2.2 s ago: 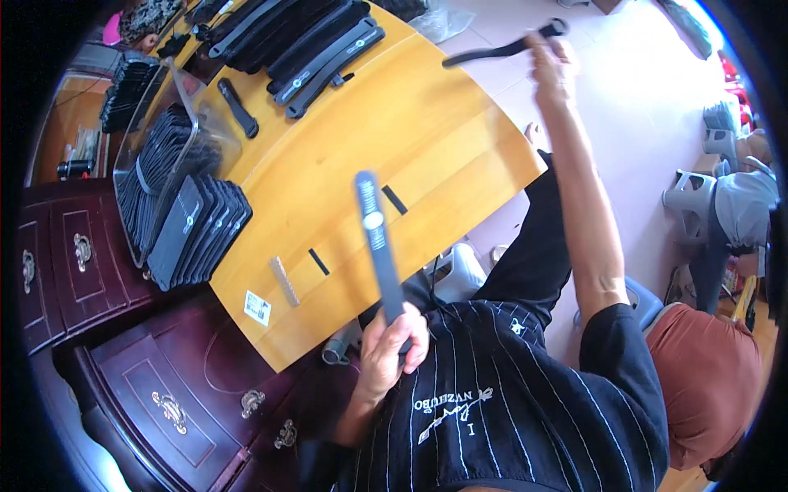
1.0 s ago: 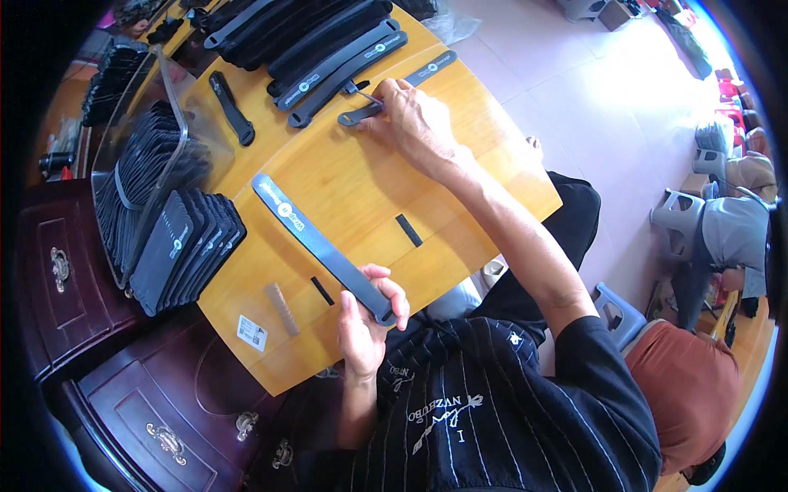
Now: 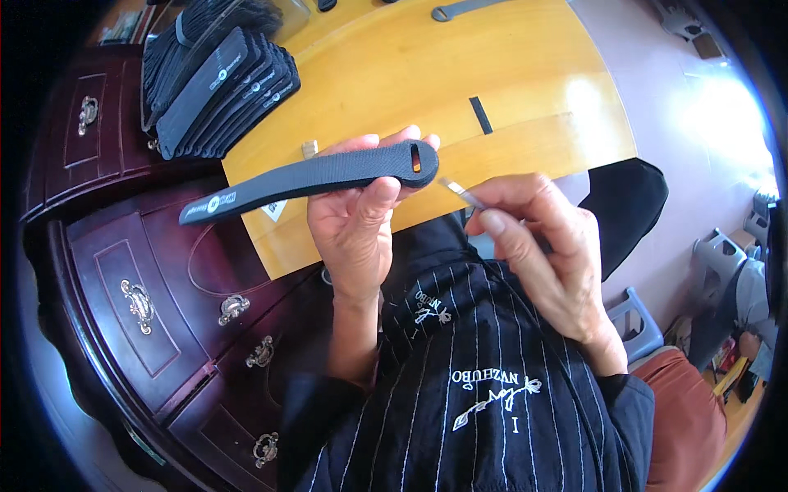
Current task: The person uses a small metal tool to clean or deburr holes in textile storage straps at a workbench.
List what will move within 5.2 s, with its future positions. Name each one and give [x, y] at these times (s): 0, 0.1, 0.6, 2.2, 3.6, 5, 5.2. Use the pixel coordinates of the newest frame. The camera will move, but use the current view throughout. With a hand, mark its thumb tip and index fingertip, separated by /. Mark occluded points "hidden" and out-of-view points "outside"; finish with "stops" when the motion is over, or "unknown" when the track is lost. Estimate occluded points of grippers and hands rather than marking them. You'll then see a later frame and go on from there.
stack of black straps: [310, 176] [309, 185] [312, 239] [387, 256] [416, 145] [435, 161] [417, 129]
small metal tool: [469, 198] [439, 206] [438, 208] [435, 135] [507, 159] hidden hidden
black strap with logo: hidden hidden hidden hidden [546, 186] [690, 65] [646, 38]
left hand: [387, 182]/[367, 137] [395, 191]/[367, 142] [408, 198]/[362, 168] [414, 144]/[375, 144] [501, 215]/[491, 175] [421, 233]/[434, 264] [413, 205]/[432, 239]
right hand: [486, 214]/[477, 194] [467, 226]/[458, 203] [466, 226]/[445, 203] [448, 155]/[434, 127] [543, 187]/[544, 162] [693, 59]/[690, 70] [622, 36]/[635, 48]

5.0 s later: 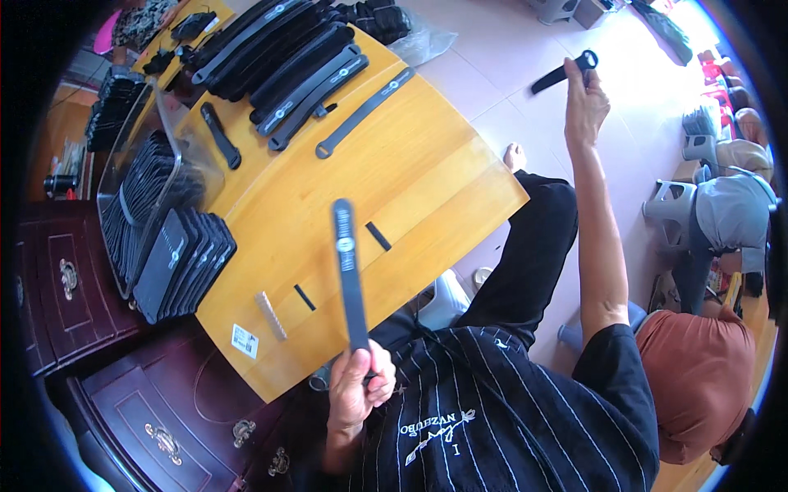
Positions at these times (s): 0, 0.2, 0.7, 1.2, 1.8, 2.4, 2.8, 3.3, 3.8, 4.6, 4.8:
stack of black straps: [352, 293] [331, 273] [312, 273] [284, 280] [278, 316] [297, 329] [305, 345] [318, 365] [307, 351] [312, 349] [306, 343]
small metal tool: hidden hidden [368, 134] [368, 142] [372, 330] [385, 320] [385, 317] [385, 306] [382, 319] stops
black strap with logo: [563, 73] [506, 83] [412, 112] [383, 135] [372, 177] stops
left hand: [357, 351]/[376, 367] [344, 335]/[368, 350] [316, 323]/[360, 310] [298, 324]/[334, 297] [324, 317]/[312, 281] [350, 319]/[332, 291] [363, 316]/[327, 301] [364, 318]/[328, 306] [352, 315]/[324, 303] [360, 306]/[331, 297] [356, 307]/[331, 296]
right hand: [565, 63]/[567, 74] [487, 89]/[503, 93] [381, 141]/[388, 135] [362, 161]/[376, 143] [388, 343]/[380, 325] [403, 327]/[389, 322] [404, 324]/[389, 318] [406, 314]/[383, 310] [401, 323]/[378, 323] [402, 321]/[385, 315] [398, 329]/[387, 316]

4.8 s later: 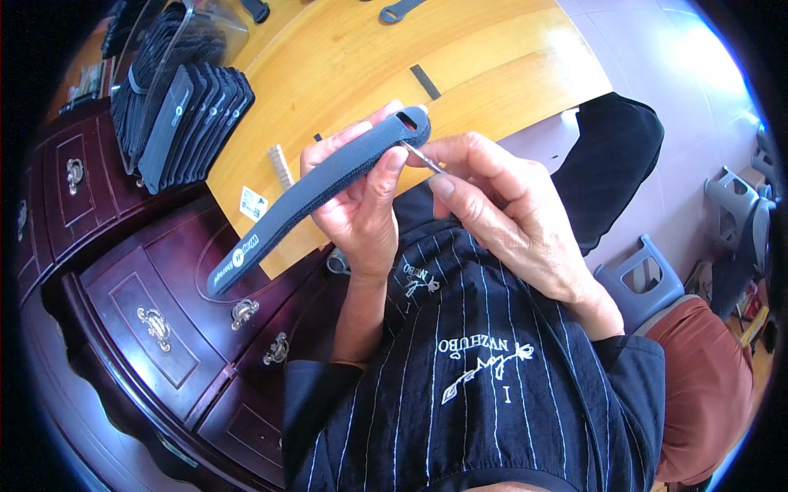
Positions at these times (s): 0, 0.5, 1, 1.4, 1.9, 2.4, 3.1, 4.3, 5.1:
stack of black straps: [311, 189] [315, 191] [319, 194] [323, 192] [326, 181] [345, 235] [365, 241] [335, 179] [373, 87]
small metal tool: [426, 160] [426, 160] [432, 161] [432, 162] [436, 156] [431, 164] [431, 153] [464, 179] [538, 134]
black strap with logo: hidden hidden hidden hidden hidden hidden hidden [356, 176] [410, 138]
left hand: [388, 148]/[355, 130] [392, 150]/[359, 130] [402, 152]/[358, 130] [394, 149]/[359, 126] [397, 142]/[358, 117] [409, 169]/[357, 155] [407, 165]/[361, 158] [477, 203]/[450, 152] [397, 146]/[418, 177]
right hand: [443, 181]/[429, 165] [446, 184]/[432, 168] [455, 183]/[435, 169] [454, 183]/[433, 168] [456, 178]/[430, 157] [447, 184]/[423, 158] [457, 162]/[434, 160] [493, 201]/[492, 178] [519, 153]/[515, 90]

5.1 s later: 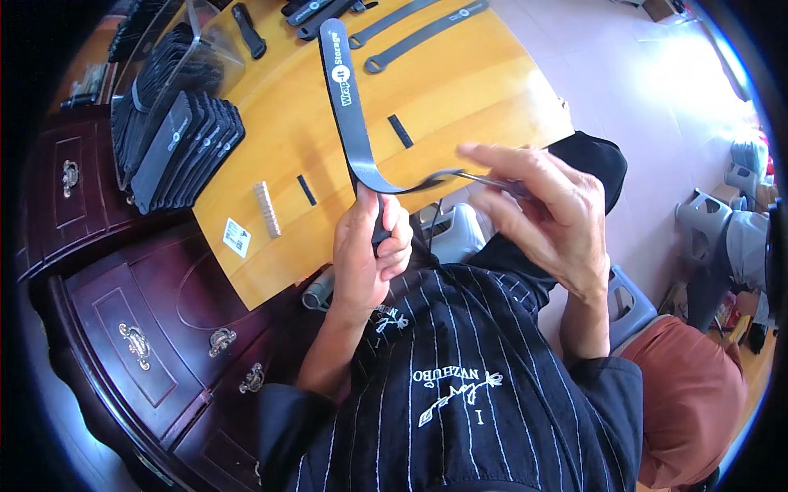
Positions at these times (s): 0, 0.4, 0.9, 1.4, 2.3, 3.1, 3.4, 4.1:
stack of black straps: [353, 138] [404, 142] [341, 161] [319, 138] [274, 176] [327, 224] stops
small metal tool: [490, 182] [414, 174] [438, 103] [453, 61] hidden [425, 211] [426, 210] [433, 211]
black strap with logo: [382, 186] [414, 211] [586, 29] [460, 61] [451, 70] stops
left hand: [371, 192]/[388, 220] [373, 200]/[417, 247] [324, 208]/[369, 239] [309, 185]/[349, 207] [315, 199]/[344, 169] [393, 209]/[379, 165] [397, 208]/[381, 173] [388, 210]/[368, 170]
right hand: [474, 199]/[471, 146] [407, 190]/[394, 157] [574, 33]/[586, 33] [460, 71]/[468, 58] [473, 120]/[481, 109] [443, 232]/[443, 213] stops

